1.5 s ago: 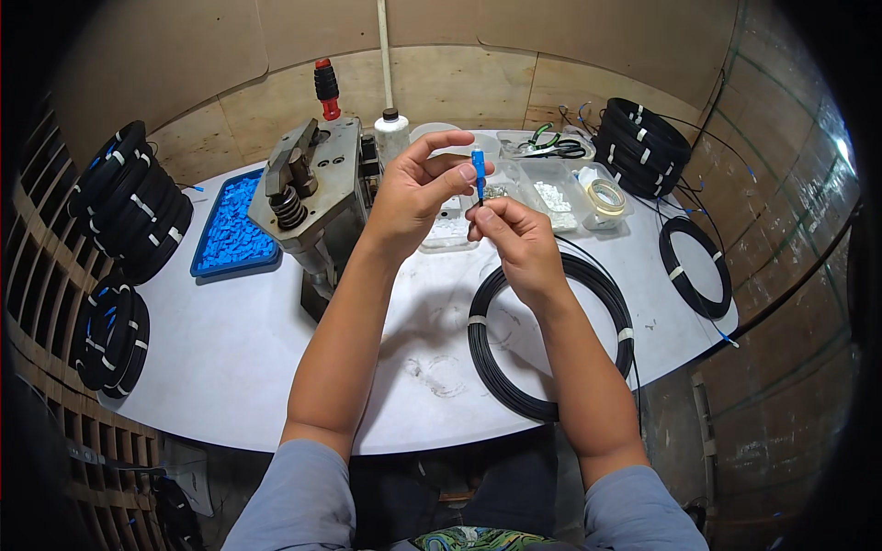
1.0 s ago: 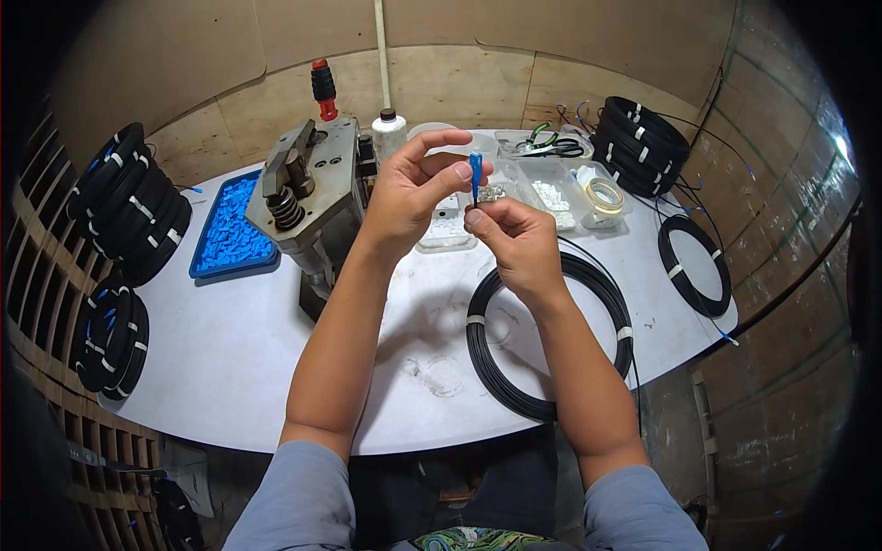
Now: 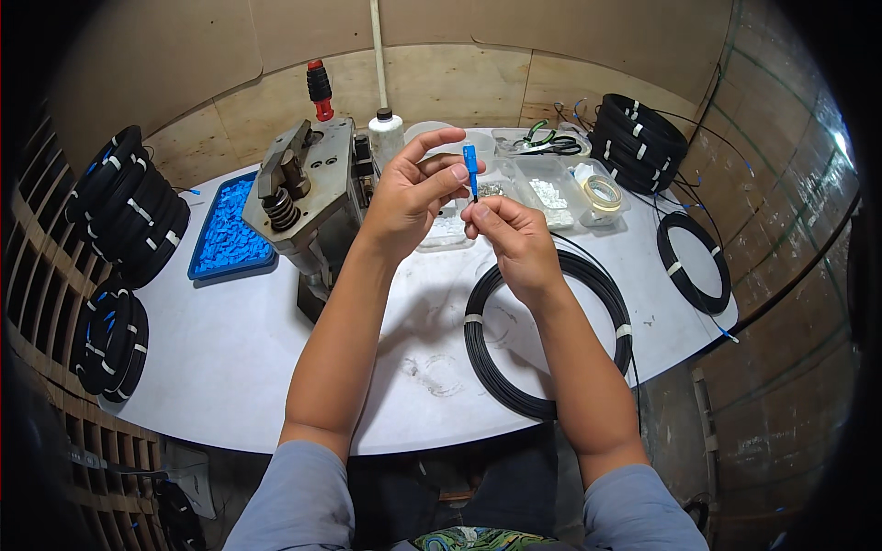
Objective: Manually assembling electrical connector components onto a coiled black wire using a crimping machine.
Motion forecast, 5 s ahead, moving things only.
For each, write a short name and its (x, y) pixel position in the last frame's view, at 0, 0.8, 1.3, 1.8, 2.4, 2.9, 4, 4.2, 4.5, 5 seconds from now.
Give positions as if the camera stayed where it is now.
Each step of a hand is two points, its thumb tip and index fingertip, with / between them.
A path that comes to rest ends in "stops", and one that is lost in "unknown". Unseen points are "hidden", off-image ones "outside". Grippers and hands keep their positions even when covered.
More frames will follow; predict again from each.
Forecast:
left hand: (461, 171)/(461, 136) (457, 171)/(462, 138) (466, 177)/(470, 150) (471, 173)/(478, 158) (458, 173)/(468, 161) (458, 172)/(468, 162) (476, 178)/(483, 173) (477, 175)/(483, 173) (477, 175)/(485, 175) (462, 159)/(474, 161)
right hand: (476, 208)/(460, 217) (472, 209)/(460, 215) (469, 209)/(458, 210) (467, 215)/(471, 217) (465, 216)/(468, 218) (466, 216)/(469, 218) (476, 203)/(465, 210) (470, 209)/(459, 219) (468, 207)/(459, 222) (473, 225)/(457, 237)

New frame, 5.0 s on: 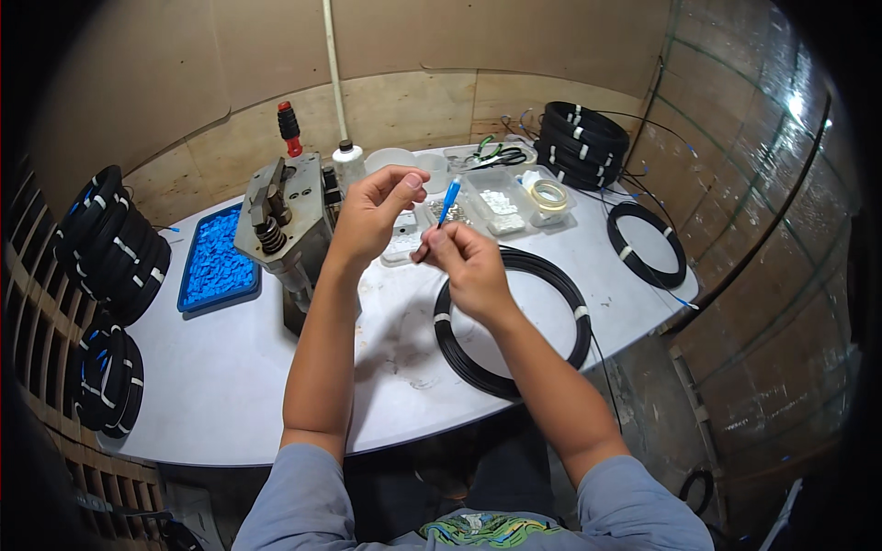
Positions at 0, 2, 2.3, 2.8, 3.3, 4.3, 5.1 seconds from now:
coiled black cable with blue connectors: (513, 321) (577, 295) (548, 291) (562, 271) (550, 271) (553, 275) (539, 271)
left hand: (417, 180)/(428, 180) (590, 292)/(543, 287) (624, 264)/(579, 266) (534, 232)/(511, 202) (520, 247)/(484, 226) (517, 246)/(499, 227) (498, 240)/(491, 222)
right hand: (432, 234)/(420, 246) (624, 292)/(694, 244) (591, 268)/(606, 235) (608, 244)/(620, 236) (595, 238)/(613, 221) (646, 220)/(642, 210) (585, 262)/(600, 229)

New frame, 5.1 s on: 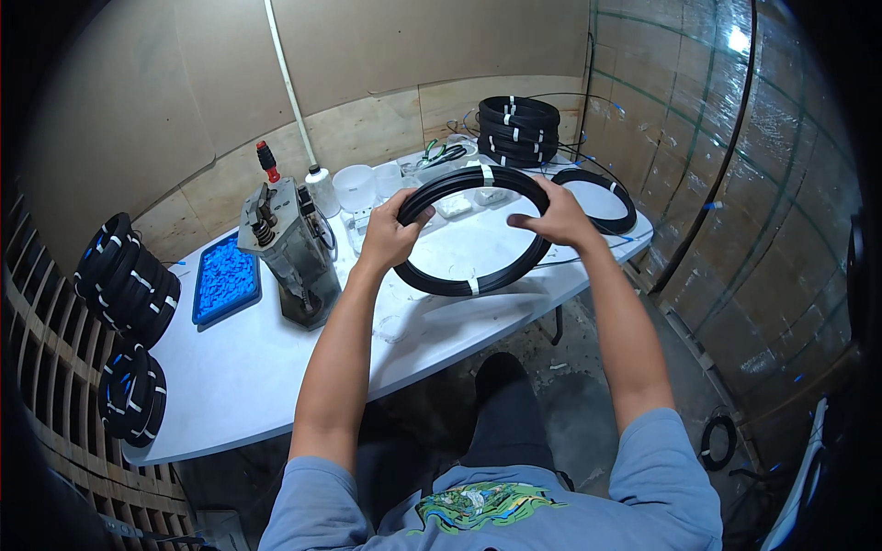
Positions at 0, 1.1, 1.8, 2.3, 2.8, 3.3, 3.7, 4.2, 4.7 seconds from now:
coiled black cable with blue connectors: (473, 230) (447, 160) (456, 174) (493, 181) (477, 188) (483, 172) (498, 249) (500, 272) (498, 275)
left hand: (431, 211)/(425, 199) (388, 204)/(399, 230) (385, 189)/(382, 210) (434, 168)/(429, 184) (418, 162)/(408, 174) (407, 157)/(405, 171) (445, 228)/(433, 238) (448, 257)/(433, 253) (446, 258)/(431, 254)
right hand: (511, 216)/(522, 188) (515, 173)/(515, 187) (541, 132)/(614, 108) (424, 158)/(403, 154) (517, 136)/(516, 127) (550, 123)/(558, 127) (547, 232)/(556, 218) (549, 254)/(555, 244) (519, 235)/(532, 228)

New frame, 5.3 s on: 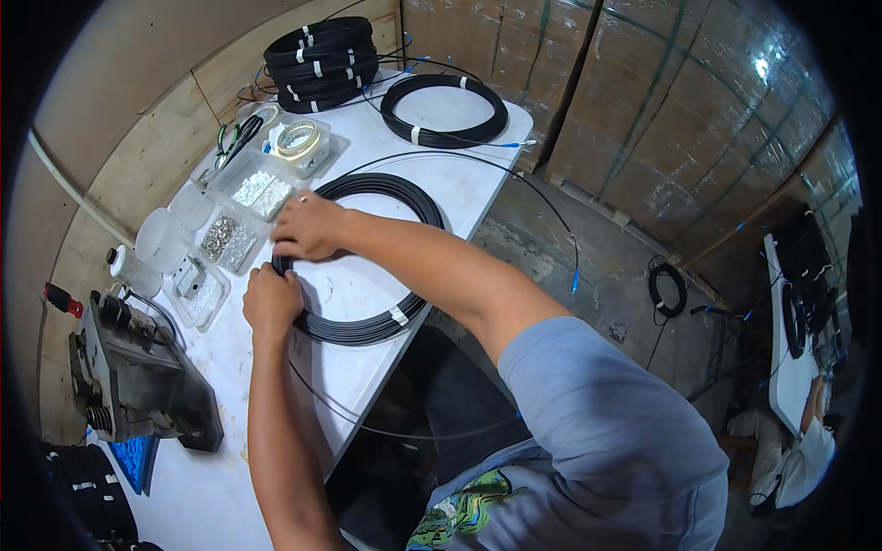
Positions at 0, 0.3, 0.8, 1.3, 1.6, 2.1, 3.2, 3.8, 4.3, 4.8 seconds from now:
coiled black cable with blue connectors: (358, 258) (361, 254) (376, 238) (375, 239) (364, 244) (341, 283) (325, 286) stops
left hand: (288, 274)/(272, 278) (293, 257)/(276, 277) (299, 267)/(278, 270) (306, 273)/(287, 266) (269, 322)/(250, 294) (221, 410)/(216, 408) (197, 430)/(195, 420) stops
right hand: (277, 250)/(277, 239) (282, 256)/(283, 248) (356, 169)/(375, 163) (278, 261)/(283, 255) (265, 296)/(260, 289) (246, 375)/(230, 367) (225, 384)/(207, 391) (221, 392)/(206, 395) (223, 390)/(207, 392) (230, 391)/(205, 398)

